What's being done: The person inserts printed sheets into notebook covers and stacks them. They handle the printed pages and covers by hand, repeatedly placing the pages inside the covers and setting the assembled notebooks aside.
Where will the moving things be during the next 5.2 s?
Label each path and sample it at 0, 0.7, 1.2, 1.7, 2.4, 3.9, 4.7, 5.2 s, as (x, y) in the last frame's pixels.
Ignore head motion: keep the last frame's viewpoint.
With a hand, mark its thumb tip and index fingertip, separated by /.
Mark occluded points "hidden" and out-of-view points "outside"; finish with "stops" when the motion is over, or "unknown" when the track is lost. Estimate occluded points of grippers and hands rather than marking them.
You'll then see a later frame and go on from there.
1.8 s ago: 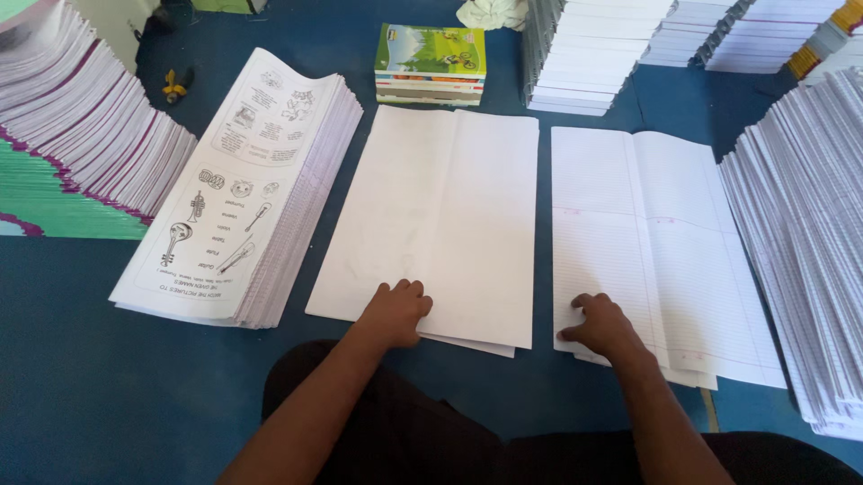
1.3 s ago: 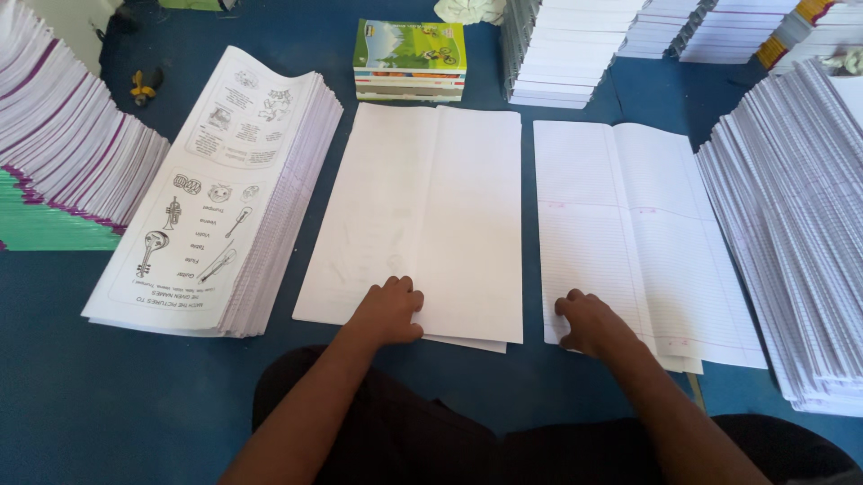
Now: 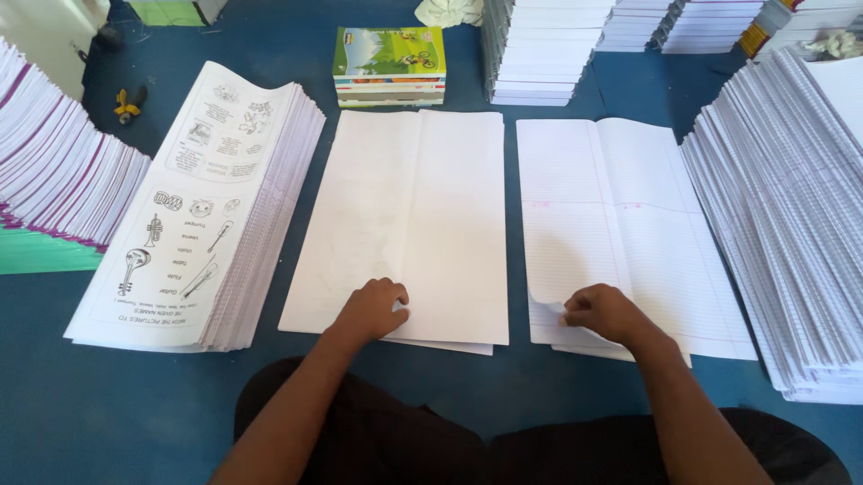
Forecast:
ruled paper sheet: (614, 234) (637, 230) (615, 225) (616, 225) (610, 225) (599, 230) stops
folded bundle of ruled pages: (843, 101) (843, 101) (843, 101) (843, 101) outside (694, 193) (690, 224) (692, 229)
left hand: (404, 313)/(400, 305) (583, 251)/(567, 274) (527, 269)/(520, 279) stops
right hand: (563, 322)/(571, 312) (596, 306)/(605, 293) (634, 274)/(640, 261) outside outside (720, 205)/(728, 197) (709, 245)/(713, 240) (710, 254)/(716, 246)

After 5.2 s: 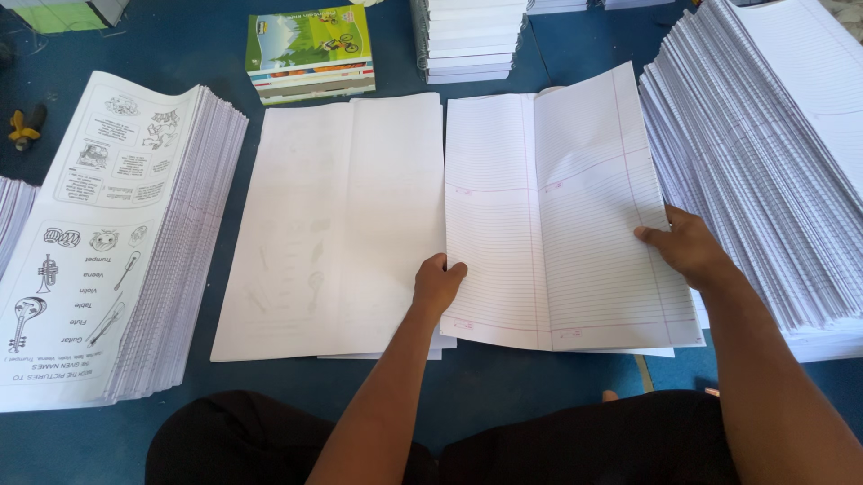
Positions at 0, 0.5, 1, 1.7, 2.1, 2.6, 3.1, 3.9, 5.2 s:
ruled paper sheet: (537, 218) (538, 217) (537, 218) (542, 219) (554, 209) (575, 219) (575, 223) (578, 221) (547, 195)
left hand: (462, 268)/(458, 276) (464, 269)/(456, 279) (466, 270)/(458, 280) (548, 247)/(547, 243) (580, 266)/(575, 275) (581, 264)/(577, 280) (515, 275)/(503, 267) (529, 273)/(527, 276) (378, 273)/(380, 273)
right hand: (639, 230)/(647, 219) (643, 237)/(658, 224) (642, 244)/(662, 219) (630, 250)/(645, 239) (636, 213)/(621, 243) (611, 242)/(624, 252) (617, 259)/(629, 252) (614, 247)/(626, 254) (580, 220)/(584, 216)

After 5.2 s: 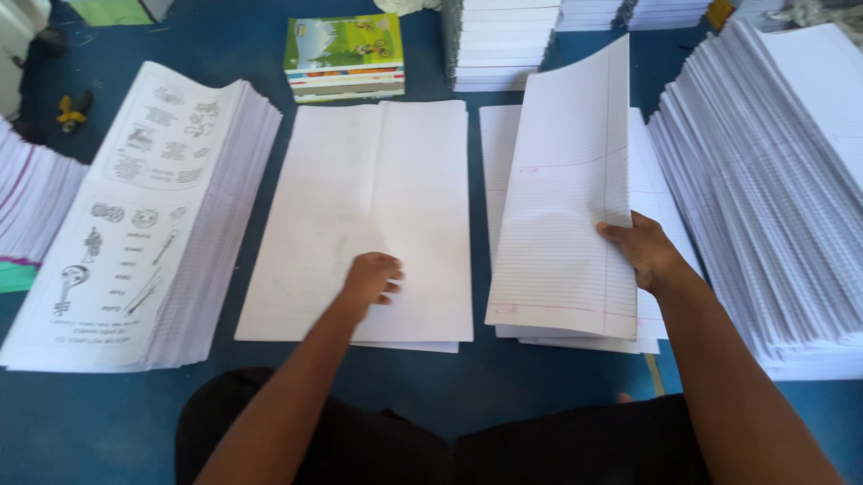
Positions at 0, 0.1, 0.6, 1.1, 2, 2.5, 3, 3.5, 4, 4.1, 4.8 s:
ruled paper sheet: (569, 199) (554, 196) (462, 209) (434, 226) (440, 235) (439, 233) (440, 234) (439, 226) (421, 212) stops
printed sheet with instrument pictures: (369, 216) (369, 216) (369, 216) (369, 216) (342, 222) (344, 222) (346, 222) (350, 220) (353, 219) (349, 219) (361, 205)
left hand: (397, 265)/(399, 266) (362, 262)/(365, 264) (252, 286)/(246, 284) (251, 288)/(242, 283) (255, 285)/(240, 286) (255, 274)/(244, 278) (263, 272)/(253, 274) (270, 263)/(260, 272) (273, 256)/(264, 273) (271, 254)/(265, 269) (290, 229)/(297, 245)
right hand: (601, 225)/(604, 222) (585, 222)/(589, 221) (493, 233)/(497, 230) (463, 254)/(470, 250) (468, 263)/(476, 256) (468, 263)/(476, 257) (468, 262)/(476, 257) (467, 252)/(473, 247) (450, 232)/(455, 229) stops

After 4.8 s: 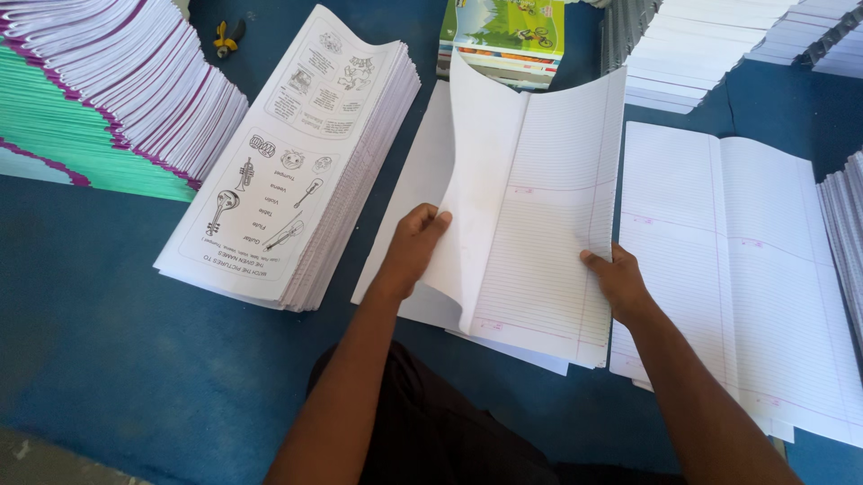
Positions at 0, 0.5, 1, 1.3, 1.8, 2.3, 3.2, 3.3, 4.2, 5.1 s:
ruled paper sheet: (554, 224) (559, 224) (575, 271) (574, 285) hidden hidden hidden hidden hidden hidden
printed sheet with instrument pictures: (483, 199) (499, 193) (546, 205) (551, 209) (546, 224) (549, 225) (549, 223) (549, 222) (559, 230) (610, 137)
left hand: (449, 215)/(449, 232) (499, 227)/(499, 240) (546, 261)/(545, 267) (552, 267)/(548, 274) (507, 246)/(509, 251) (477, 266)/(480, 270) (496, 262)/(500, 268) (497, 262)/(501, 267) (502, 268)/(501, 278) (545, 166)/(550, 164)
right hand: (585, 253)/(586, 250) (584, 251)/(587, 248) (584, 255)/(585, 254) (607, 236)/(586, 250) (573, 266)/(570, 266) (578, 269)/(573, 272) (604, 258)/(603, 281) (612, 255)/(597, 287) (591, 284)/(595, 273) (638, 234)/(648, 215)

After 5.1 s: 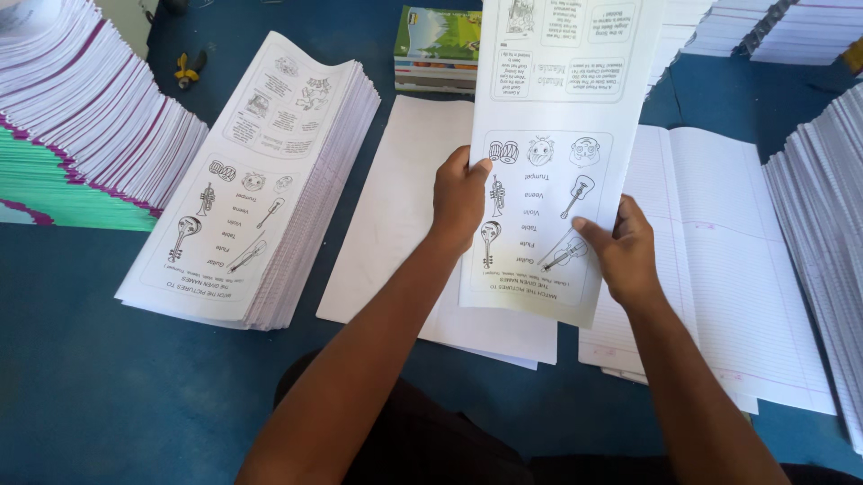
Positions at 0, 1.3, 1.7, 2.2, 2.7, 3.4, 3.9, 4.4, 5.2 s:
printed sheet with instrument pictures: (553, 135) (583, 120) (584, 125) (588, 115) (581, 126) (531, 126) (438, 121) (307, 130) (255, 162)
left hand: (488, 165)/(494, 163) (473, 199)/(485, 195) (470, 206)/(468, 195) (481, 204)/(485, 196) (469, 222)/(464, 211) (451, 208)/(452, 207) (360, 179)/(358, 181) (219, 162)/(219, 163) (172, 200)/(171, 195)
right hand: (579, 222)/(588, 204) (590, 203)/(598, 175) (585, 222)/(586, 198) (586, 214)/(589, 194) (576, 238)/(577, 219) (555, 238)/(552, 224) (464, 219)/(462, 215) (325, 205)/(325, 196) (257, 230)/(276, 214)

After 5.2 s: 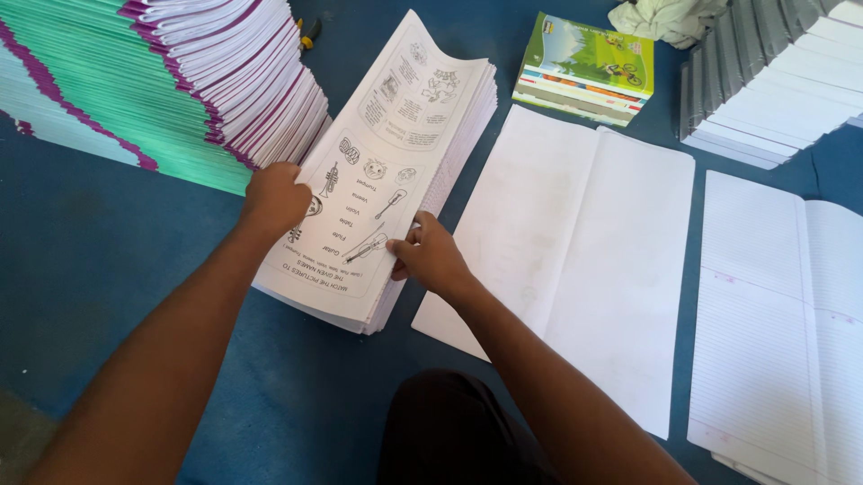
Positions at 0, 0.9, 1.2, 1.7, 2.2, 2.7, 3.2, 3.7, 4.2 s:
left hand: (302, 188)/(298, 182) (307, 198)/(301, 189) (346, 196)/(336, 162) (547, 287)/(551, 265) (586, 368)/(590, 353) (584, 372)/(584, 364) (585, 363)/(577, 352) (591, 375)/(583, 360) (645, 383)/(627, 372)
right hand: (392, 241)/(406, 224) (388, 248)/(431, 220) (426, 255)/(456, 225) (589, 301)/(598, 294) (732, 416)/(743, 403) (719, 462)/(735, 426) (728, 438)/(729, 433) (739, 438)/(743, 434) (750, 437)/(786, 458)

